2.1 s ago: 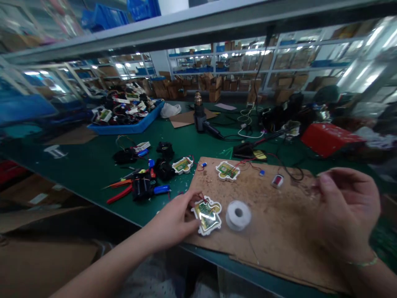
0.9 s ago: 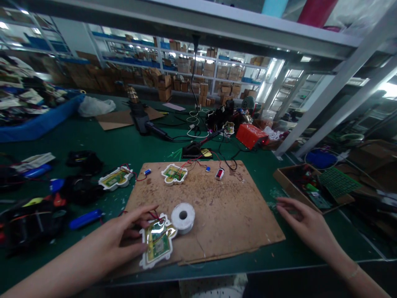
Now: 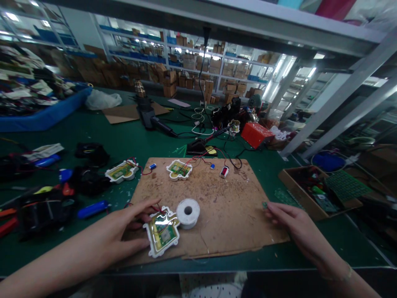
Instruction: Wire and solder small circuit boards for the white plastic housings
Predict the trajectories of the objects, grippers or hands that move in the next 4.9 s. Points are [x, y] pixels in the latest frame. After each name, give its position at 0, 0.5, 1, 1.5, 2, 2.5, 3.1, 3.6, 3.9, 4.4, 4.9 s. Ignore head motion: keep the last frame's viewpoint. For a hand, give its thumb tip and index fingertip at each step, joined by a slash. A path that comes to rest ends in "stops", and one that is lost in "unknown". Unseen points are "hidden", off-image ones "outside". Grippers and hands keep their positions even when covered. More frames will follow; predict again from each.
tiny green circuit board: [265, 205] [228, 202] [179, 214] stops
white plastic housing with wired circuit board: [163, 232] [163, 231] [159, 231] [160, 230] [158, 230] [154, 230] [159, 229] [159, 230] [155, 234] [157, 234] [159, 234]
left hand: [152, 235]/[161, 204] [150, 240]/[162, 203] [149, 242]/[161, 200] [149, 239]/[162, 199] [149, 238]/[162, 198] [149, 240]/[150, 220] [160, 224]/[161, 224] [171, 225]/[173, 222] [171, 224]/[172, 226] [174, 231]/[177, 233] [173, 227]/[173, 230]
right hand: [269, 205]/[262, 206] [231, 201]/[229, 203] [182, 212]/[187, 217] [181, 212]/[185, 217] [184, 209]/[188, 199] [203, 193]/[208, 184] [209, 193]/[213, 187] [197, 213]/[195, 202] [194, 221]/[189, 206] [225, 141]/[226, 140] [218, 130]/[218, 133]

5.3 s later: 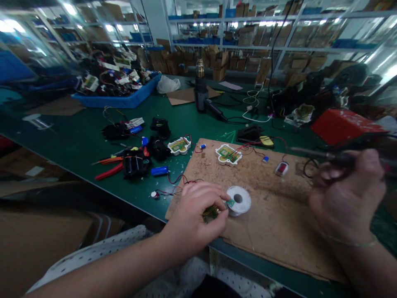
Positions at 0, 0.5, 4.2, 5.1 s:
black and red soldering iron: [344, 159] [299, 195] hidden [274, 199]
right hand: [359, 150]/[339, 163] [299, 188]/[299, 197] unknown

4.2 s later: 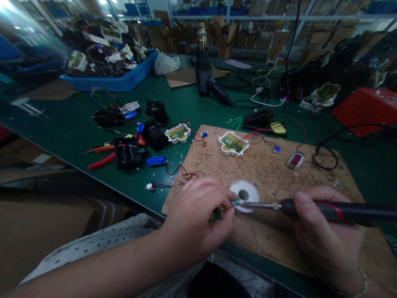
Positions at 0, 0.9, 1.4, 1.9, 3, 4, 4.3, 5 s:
black and red soldering iron: hidden [308, 210] [307, 209] [309, 209] [356, 192] [352, 186] [346, 186] [311, 194]
left hand: [229, 209]/[232, 213] [230, 210]/[232, 215] [229, 210]/[232, 214] [228, 211]/[230, 215] [236, 286]/[262, 268] [212, 199]/[206, 185] unknown

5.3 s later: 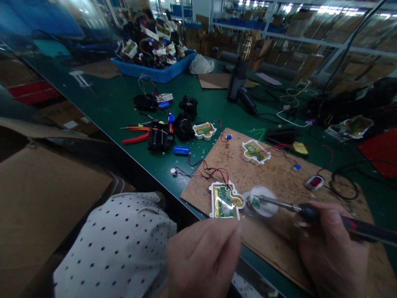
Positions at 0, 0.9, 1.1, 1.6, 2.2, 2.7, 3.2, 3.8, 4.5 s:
black and red soldering iron: [318, 214] [310, 208] [309, 207] [309, 213] [308, 214] [307, 214] [306, 214] [308, 214] [305, 189]
left hand: [230, 228]/[238, 225] [237, 249]/[238, 256] [230, 243]/[233, 253] [238, 227]/[238, 233] [238, 219]/[237, 227] [237, 219]/[238, 226] [238, 220]/[239, 224] [236, 223]/[238, 231] [200, 213]/[204, 224]

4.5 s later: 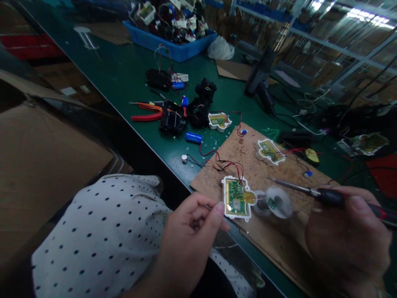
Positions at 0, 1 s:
black and red soldering iron: [336, 199] [307, 208]
left hand: [219, 206]/[222, 217] [230, 209]/[233, 216]
right hand: [343, 200]/[335, 195] [318, 208]/[308, 203]

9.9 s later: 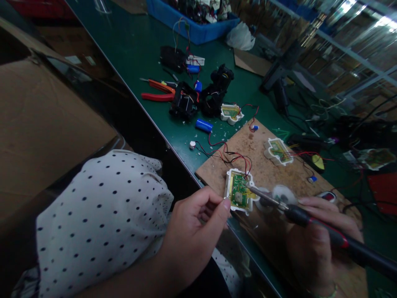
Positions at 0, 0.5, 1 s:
black and red soldering iron: [305, 219] [318, 229] hidden
right hand: [312, 225]/[307, 214] [326, 238]/[323, 224] unknown

